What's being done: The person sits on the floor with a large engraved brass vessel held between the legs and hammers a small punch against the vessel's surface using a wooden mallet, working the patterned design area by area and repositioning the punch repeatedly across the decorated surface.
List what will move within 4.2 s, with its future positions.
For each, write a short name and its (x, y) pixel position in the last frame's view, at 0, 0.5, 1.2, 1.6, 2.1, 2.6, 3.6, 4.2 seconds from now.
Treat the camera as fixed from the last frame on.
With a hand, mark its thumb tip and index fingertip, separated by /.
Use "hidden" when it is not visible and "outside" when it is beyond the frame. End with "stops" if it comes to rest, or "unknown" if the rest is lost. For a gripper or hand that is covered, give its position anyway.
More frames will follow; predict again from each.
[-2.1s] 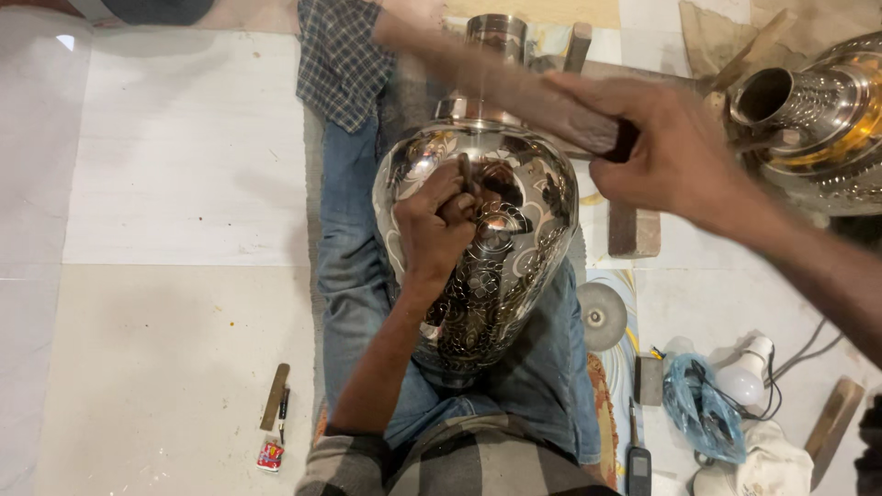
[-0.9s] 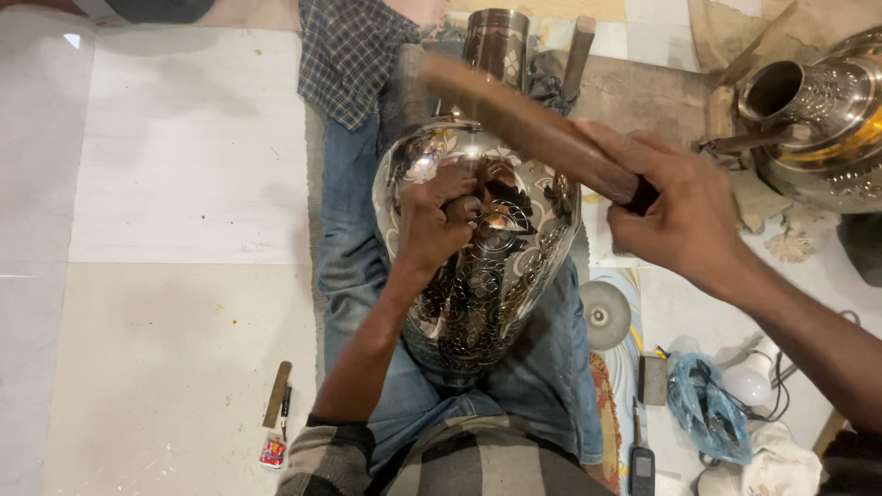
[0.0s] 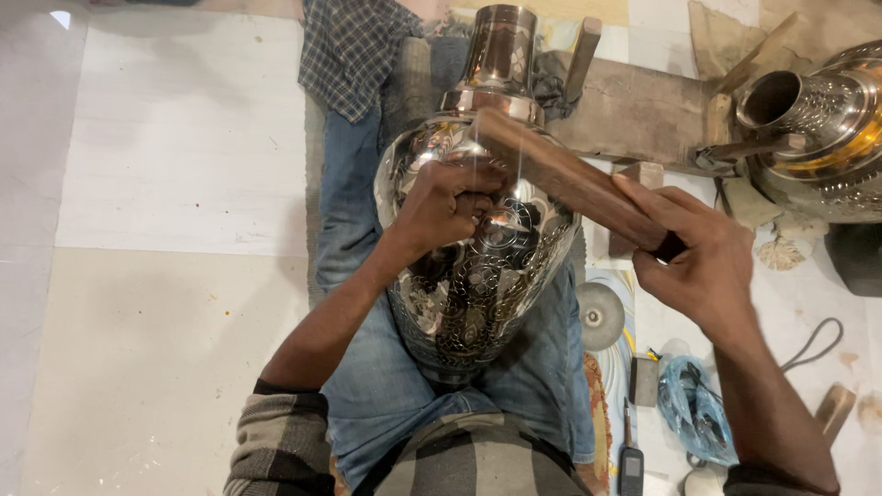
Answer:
wooden mallet stick: (576, 186) (669, 279) (574, 293) (583, 230) (556, 146) (555, 140) (482, 159) (475, 175)
small metal punch: (499, 186) (516, 215) (493, 166) (499, 170) (500, 171) (475, 173) (452, 201) (463, 209)
left hand: (487, 208)/(512, 176) (501, 216)/(541, 213) (487, 187)/(505, 139) (475, 196)/(510, 148) (477, 192)/(509, 151) (472, 184)/(481, 153) (446, 203)/(446, 176) (458, 204)/(467, 187)
right hand: (628, 251)/(610, 180) (599, 296)/(644, 271) (540, 342)/(580, 297) (579, 295)/(608, 244) (622, 202)/(619, 127) (626, 211)/(598, 137) (607, 192)/(526, 139) (593, 212)/(519, 155)

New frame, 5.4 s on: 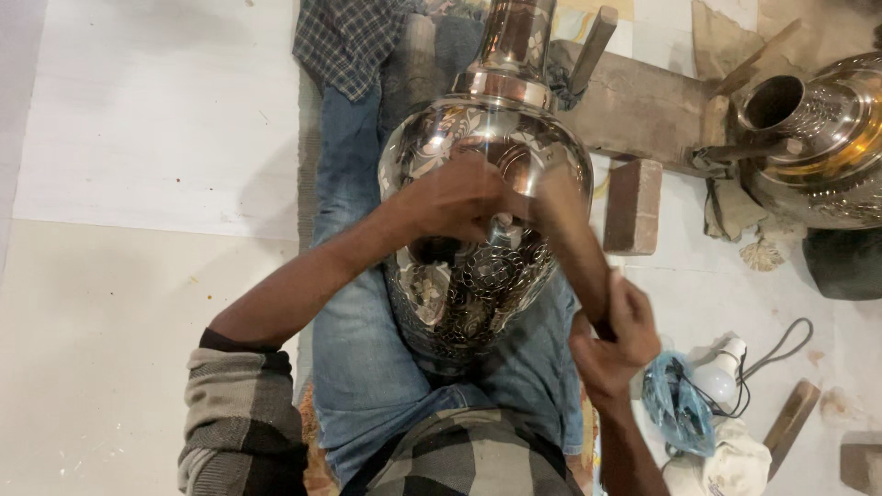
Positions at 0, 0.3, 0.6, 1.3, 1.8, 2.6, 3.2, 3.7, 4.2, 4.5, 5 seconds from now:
wooden mallet stick: (582, 255) (575, 284) (591, 249) (579, 136) (526, 164) (469, 157) (470, 160) (525, 147) (567, 234) (641, 319) (587, 261)
small metal punch: (515, 209) (510, 171) (481, 171) (493, 174) (479, 193) (469, 200) (474, 204) (497, 196) (505, 210) (528, 239) (489, 195)
left hand: (493, 222)/(558, 222) (528, 181)/(551, 156) (482, 187)/(496, 162) (476, 181)/(497, 154) (466, 191)/(478, 163) (461, 210)/(467, 172) (462, 219)/(472, 184) (475, 205)/(495, 181) (485, 226)/(545, 213) (489, 221)/(548, 241) (474, 196)/(488, 175)
right hand: (595, 301)/(634, 272) (549, 325)/(591, 293) (552, 310)/(587, 270) (641, 231)/(635, 141) (625, 199)/(577, 152) (592, 196)/(514, 117) (595, 201)/(535, 130) (618, 221)/(604, 140) (602, 292)/(616, 243) (581, 319)/(617, 307) (553, 311)/(598, 275)

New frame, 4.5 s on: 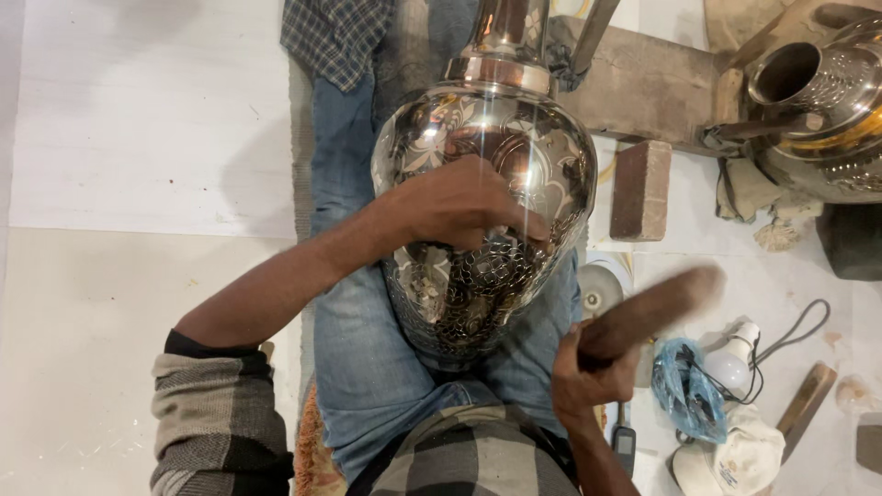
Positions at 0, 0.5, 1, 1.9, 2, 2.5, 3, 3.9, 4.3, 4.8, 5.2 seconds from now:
wooden mallet stick: (645, 314) (589, 254) (557, 163) (511, 171) (476, 148) (495, 177) (447, 185) (552, 203) (576, 251) (608, 319) (625, 312)
small metal punch: (526, 234) (483, 192) (486, 189) (471, 204) (466, 199) (466, 211) (464, 223) (505, 211) (508, 217) (507, 186) (460, 200)
left hand: (486, 217)/(548, 235) (469, 193)/(482, 171) (454, 201)/(480, 166) (454, 218)/(462, 180) (450, 218)/(458, 182) (461, 214)/(459, 195) (459, 224)/(464, 200) (475, 222)/(517, 190) (480, 229)/(544, 218) (505, 196)/(540, 189) (457, 209)/(461, 185)
right hand: (584, 314)/(620, 303) (555, 306)/(600, 268) (638, 231)/(618, 171) (623, 195)/(557, 147) (608, 197)/(541, 129) (624, 214)/(550, 162) (574, 197)/(509, 166) (626, 271)/(612, 206) (606, 317)/(621, 266) (565, 343)/(607, 318) (551, 352)/(576, 332)

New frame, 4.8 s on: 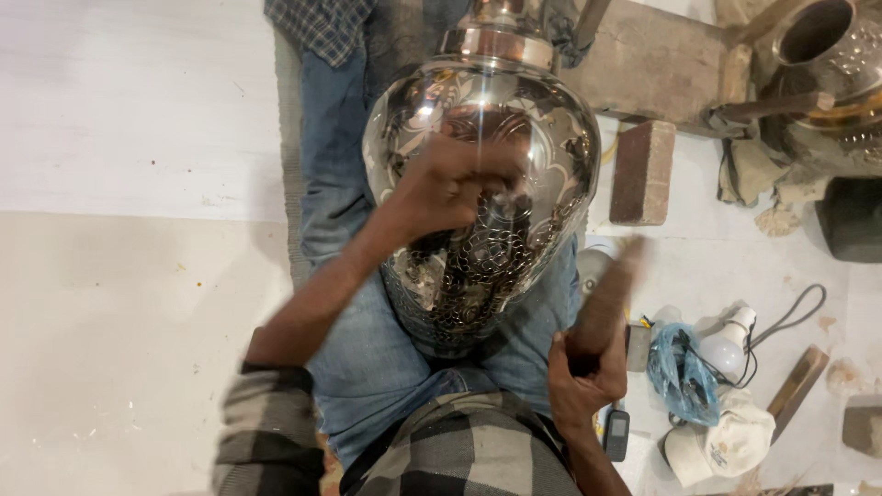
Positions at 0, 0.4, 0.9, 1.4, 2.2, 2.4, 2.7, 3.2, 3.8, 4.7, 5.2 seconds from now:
wooden mallet stick: (606, 306) (624, 299) (501, 156) (456, 173) (619, 205) (578, 291) (560, 284) (668, 354) (673, 274) (577, 137) (616, 147)
small metal punch: (504, 168) (455, 183) (460, 183) (454, 210) (481, 176) (539, 194) (538, 215) (535, 235) (527, 199) (489, 180) (527, 180)
left hand: (503, 178)/(540, 172) (452, 193)/(456, 168) (449, 186)/(454, 168) (447, 199)/(454, 181) (477, 184)/(483, 166) (492, 197)/(543, 180) (496, 198)/(553, 207) (522, 221)/(523, 223) (490, 189)/(535, 191) (469, 198)/(482, 170) (483, 200)/(525, 171)
right hand: (562, 330)/(606, 305) (547, 339)/(573, 319) (602, 234)/(594, 180) (583, 224)/(569, 168) (524, 275)/(542, 266) (509, 333)/(523, 323) (512, 336)/(527, 319) (541, 316)/(560, 313) (557, 317)/(577, 312) (631, 192)/(603, 158) (607, 209)/(635, 186)

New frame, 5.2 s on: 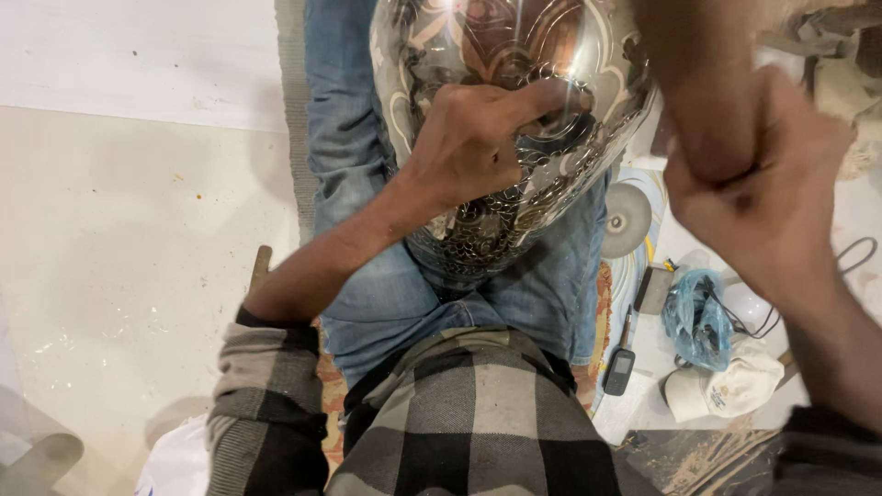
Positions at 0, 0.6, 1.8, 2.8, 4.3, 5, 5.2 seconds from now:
wooden mallet stick: (696, 62) (753, 193) (513, 100) (636, 237) (629, 188) (645, 79) (525, 96)
small metal punch: (568, 103) (583, 155) hidden (577, 111) (582, 139) (516, 118) (527, 119)
left hand: (510, 126)/(568, 91) (533, 128)/(596, 139) (473, 133)/(482, 105) (546, 121)/(596, 94) (527, 125)/(596, 129) (491, 132)/(505, 99) (493, 134)/(512, 113)
right hand: (666, 146)/(710, 117) (608, 251)/(629, 247) (677, 145)/(663, 90) (571, 272)/(583, 267) (618, 276)/(635, 267) (615, 178)/(650, 137) (698, 179)/(703, 103)

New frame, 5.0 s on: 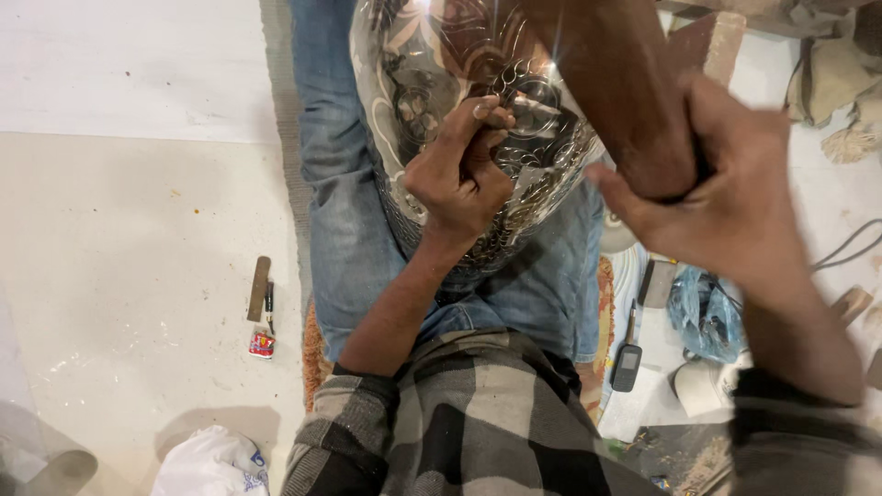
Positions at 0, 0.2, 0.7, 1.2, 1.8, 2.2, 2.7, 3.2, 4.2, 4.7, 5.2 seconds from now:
wooden mallet stick: (617, 69) (499, 93) (633, 63) (603, 146) (594, 185) (588, 204) (610, 210) (632, 149) (440, 68) (507, 67) (669, 192)
small metal punch: (496, 116) (507, 116) (535, 116) (551, 146) (553, 175) (544, 189) (568, 170) (572, 153) hidden hidden (568, 161)
left hand: (473, 131)/(483, 97) (476, 132)/(491, 110) (488, 126)/(543, 88) (494, 135)/(572, 147) (496, 143)/(539, 162) (520, 154)/(564, 185) (524, 136)/(582, 162) (503, 134)/(579, 139) (468, 150)/(481, 119) (484, 140)/(519, 116) (504, 132)/(574, 142)
right hand: (595, 169)/(626, 127) (675, 166)/(674, 90) (657, 178)/(704, 134) (603, 242)/(627, 230) (549, 247)/(571, 247) (535, 241)/(550, 243) (533, 268)/(554, 256) (602, 247)/(621, 243) (663, 178)/(649, 105) (661, 189)/(678, 137) (588, 239)/(608, 233)

